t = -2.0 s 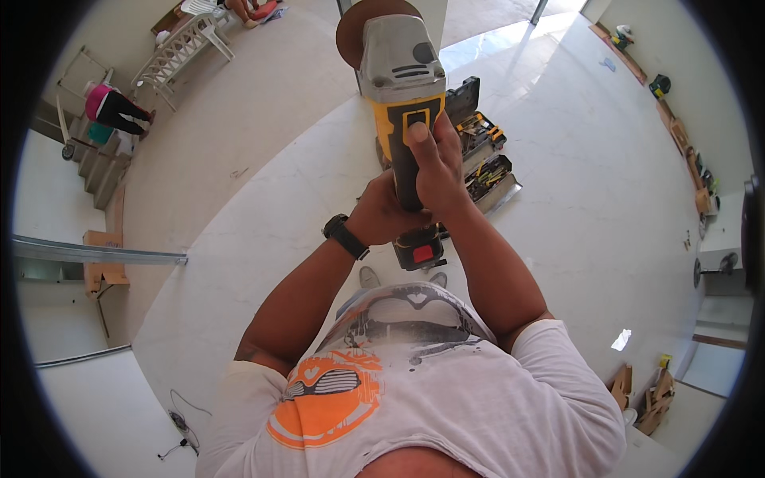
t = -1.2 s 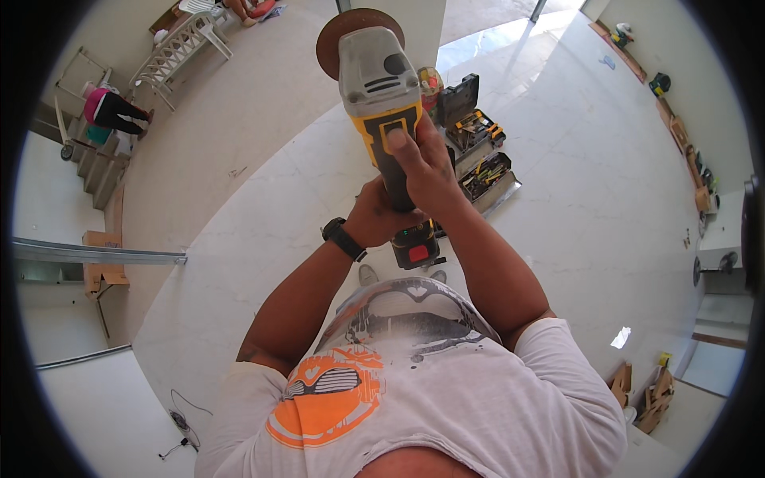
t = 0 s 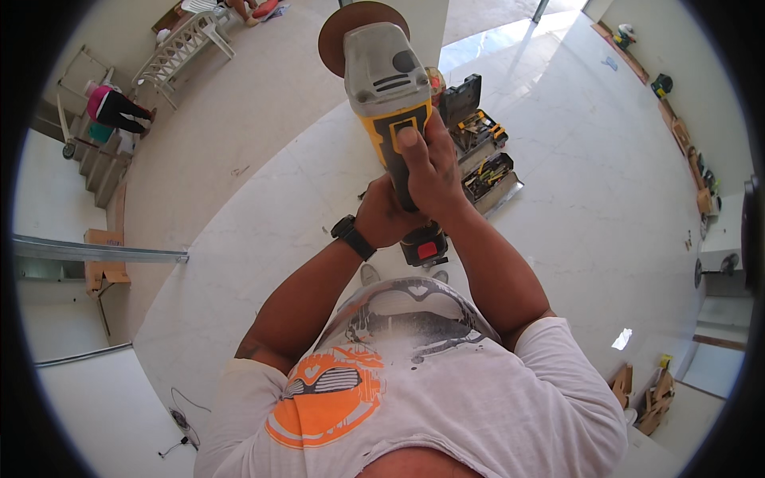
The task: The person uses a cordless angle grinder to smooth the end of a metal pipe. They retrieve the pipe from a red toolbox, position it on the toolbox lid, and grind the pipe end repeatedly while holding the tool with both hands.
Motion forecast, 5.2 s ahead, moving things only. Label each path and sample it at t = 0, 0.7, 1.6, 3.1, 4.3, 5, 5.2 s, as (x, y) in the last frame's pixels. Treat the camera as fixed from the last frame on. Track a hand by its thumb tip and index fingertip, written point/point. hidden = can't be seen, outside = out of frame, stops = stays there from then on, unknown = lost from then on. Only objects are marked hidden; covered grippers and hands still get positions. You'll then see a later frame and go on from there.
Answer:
yellow and black cordless angle grinder: (396, 119) (394, 126) (403, 128) (491, 134) (524, 175) (407, 152) (395, 153)
black battery pack with red button: (424, 247) (418, 253) (422, 247) (456, 234) (511, 267) (455, 247) (440, 248)
left hand: (428, 217)/(423, 183) (425, 219)/(420, 186) (429, 216)/(424, 183) (372, 304)/(367, 304) (386, 282)/(371, 274) (456, 201)/(442, 166) (443, 199)/(428, 164)
right hand: (397, 128)/(402, 116) (400, 141)/(394, 115) (405, 134)/(400, 111) (497, 139)/(488, 120) (528, 180)/(519, 166) (401, 173)/(416, 121) (391, 175)/(402, 122)

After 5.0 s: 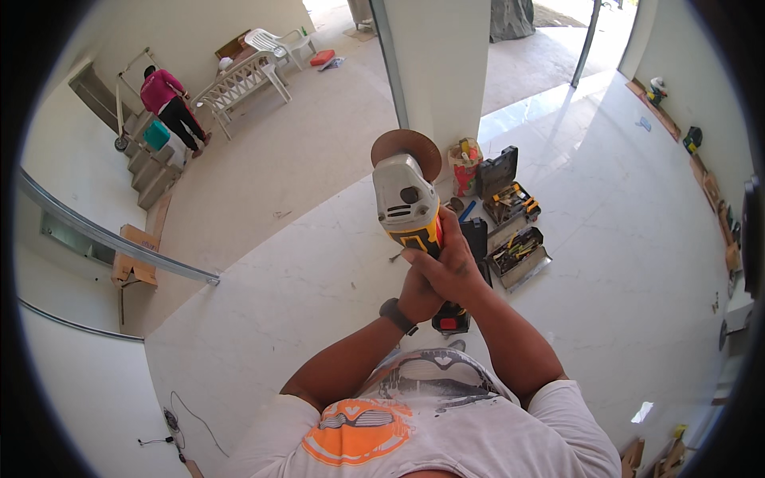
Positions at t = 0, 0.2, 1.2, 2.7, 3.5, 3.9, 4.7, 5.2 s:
yellow and black cordless angle grinder: (418, 233) (407, 233) (251, 188) (226, 184) (292, 365) (281, 394) (262, 222) (266, 155)
black battery pack with red button: (451, 321) (435, 321) (368, 245) (319, 247) (454, 335) (458, 309) hidden hidden
left hand: (460, 280)/(453, 246) (446, 278)/(438, 244) (312, 193)/(299, 180) (274, 180)/(262, 182) (296, 383)/(288, 387) (284, 411)/(272, 412) (287, 327)/(279, 336) (272, 162)/(266, 170)
right hand: (406, 253)/(428, 206) (396, 255)/(414, 207) (375, 212)/(346, 222) (324, 265)/(331, 228) (451, 337)/(457, 335) (458, 310)/(465, 311) (450, 249)/(451, 252) (398, 167)/(402, 172)

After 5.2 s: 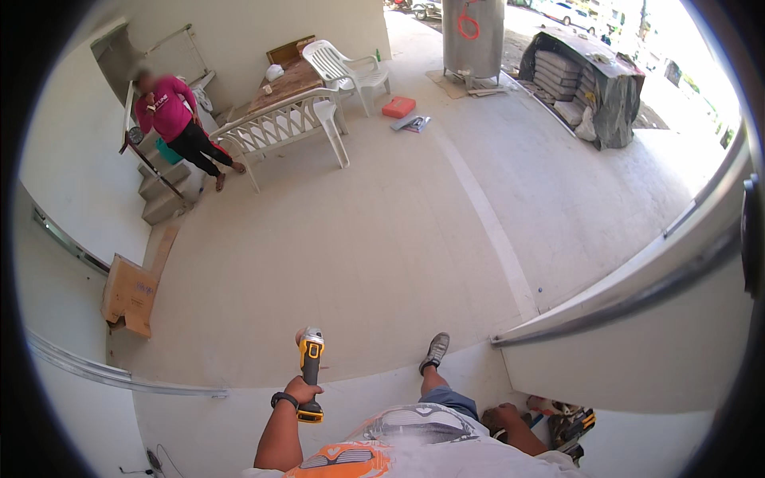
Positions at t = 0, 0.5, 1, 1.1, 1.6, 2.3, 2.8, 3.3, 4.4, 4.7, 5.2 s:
yellow and black cordless angle grinder: (311, 364) (328, 258) (345, 184) (350, 160) (369, 121) (388, 86) (429, 89) stops
red plastic tool case: (398, 108) (398, 108) (398, 108) (398, 108) (398, 108) (398, 108) (399, 109) (409, 114) stops
left hand: (322, 391)/(311, 391) (360, 323)/(351, 332) (355, 189)/(347, 198) (359, 166)/(351, 174) (396, 116)/(390, 122) (395, 83)/(397, 85) (432, 79)/(434, 82) stops
right hand: (492, 411)/(492, 413) (498, 235)/(504, 235) (491, 202)/(492, 208) (490, 182)/(491, 188) (465, 99)/(471, 103) (418, 75)/(419, 76) (392, 107)/(389, 109) (405, 107)/(407, 109) (415, 101)/(413, 107) (417, 103)/(415, 107) (408, 105)/(407, 105)

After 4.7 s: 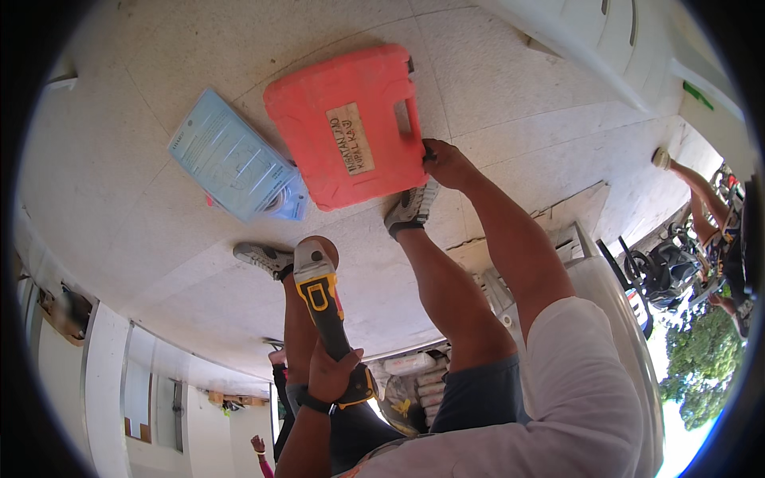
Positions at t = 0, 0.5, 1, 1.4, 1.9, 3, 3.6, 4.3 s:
yellow and black cordless angle grinder: (323, 305) (325, 307) (267, 328) (253, 316) (190, 380) hidden hidden hidden
black battery pack with yellow label: hidden hidden (374, 160) (377, 156) (286, 356) hidden hidden hidden
red plastic tool case: (347, 128) (349, 125) (294, 155) (303, 161) stops
left hand: (358, 351)/(346, 341) (360, 354)/(348, 342) (317, 357)/(307, 348) (292, 336)/(290, 334) (223, 397)/(228, 384) unknown
right hand: (424, 164)/(422, 144) (411, 131)/(425, 122) (246, 253)/(260, 235) (379, 171)/(415, 154) (345, 318)/(372, 240) unknown

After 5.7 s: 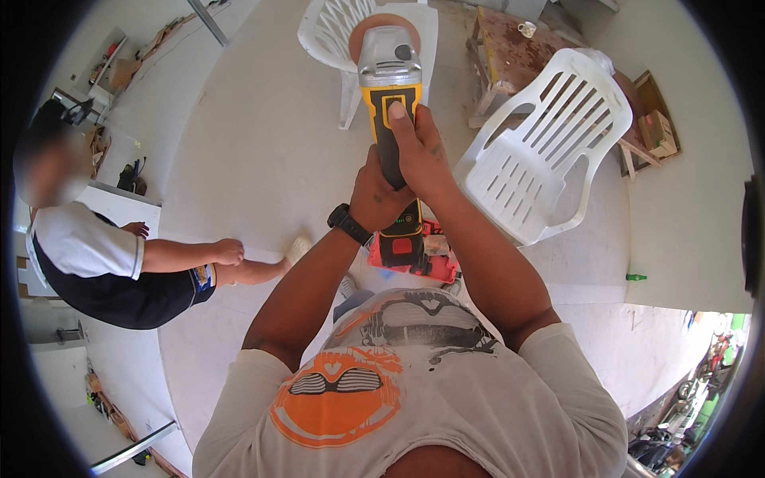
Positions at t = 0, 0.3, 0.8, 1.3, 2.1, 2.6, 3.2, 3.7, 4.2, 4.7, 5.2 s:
yellow and black cordless angle grinder: (392, 114) (399, 117) (411, 116) (419, 127) (316, 244) (269, 363) (281, 310) (276, 330) (296, 335) (297, 372) (262, 353)
black battery pack with yellow label: (402, 245) (404, 238) (414, 229) (420, 240) (289, 322) (271, 412) (273, 346) (269, 377) (296, 379) (303, 428) hidden
red plastic tool case: (423, 255) (423, 255) (423, 255) (423, 255) (423, 255) (423, 255) (410, 251) (433, 267) (429, 273) (450, 274) (451, 249)
left hand: (424, 187)/(397, 152) (428, 188)/(417, 148) (436, 184)/(427, 154) (438, 195)/(429, 163) (311, 284)/(298, 269) (285, 393)/(276, 394) (285, 331)/(274, 322) (282, 354)/(270, 346) (305, 358)/(290, 351) (308, 395)/(292, 395) (277, 366)/(275, 378)
right hand: (392, 107)/(399, 112) (398, 112)/(400, 107) (413, 116)/(410, 104) (424, 132)/(415, 125) (502, 313)/(516, 314) (454, 292)/(460, 296) (356, 240)/(373, 235) (452, 261)/(461, 260) (451, 266)/(451, 267) (454, 261)/(454, 264) (443, 240)/(447, 242)

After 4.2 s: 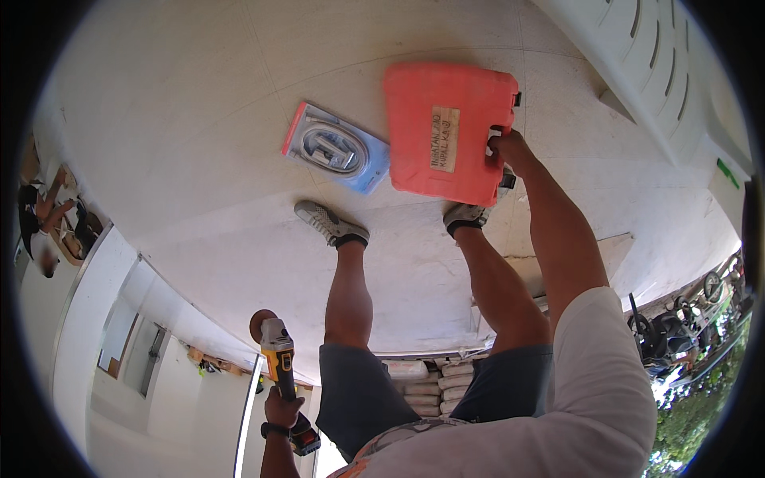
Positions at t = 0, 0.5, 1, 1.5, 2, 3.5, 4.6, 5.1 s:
yellow and black cordless angle grinder: (281, 364) (309, 378) (268, 357) (192, 344) (143, 300) (73, 253) (42, 223) (40, 214)
black battery pack with yellow label: (305, 440) (339, 442) hidden hidden hidden hidden hidden hidden
red plastic tool case: (451, 133) (483, 157) (464, 163) (176, 95) (80, 106) (42, 175) (84, 191) (88, 187)
left hand: (303, 400)/(285, 391) (330, 409)/(316, 403) (287, 377)/(294, 374) (200, 360)/(216, 359) (139, 309)/(157, 309) (62, 254)/(71, 257) (33, 227)/(37, 231) (32, 219)/(34, 222)
right hand: (491, 140)/(492, 137) (504, 166)/(504, 177) (476, 216)/(489, 212) (146, 121)/(155, 119) (63, 128)/(68, 121) (36, 177)/(36, 174) (78, 190)/(78, 189) (74, 178)/(77, 174)

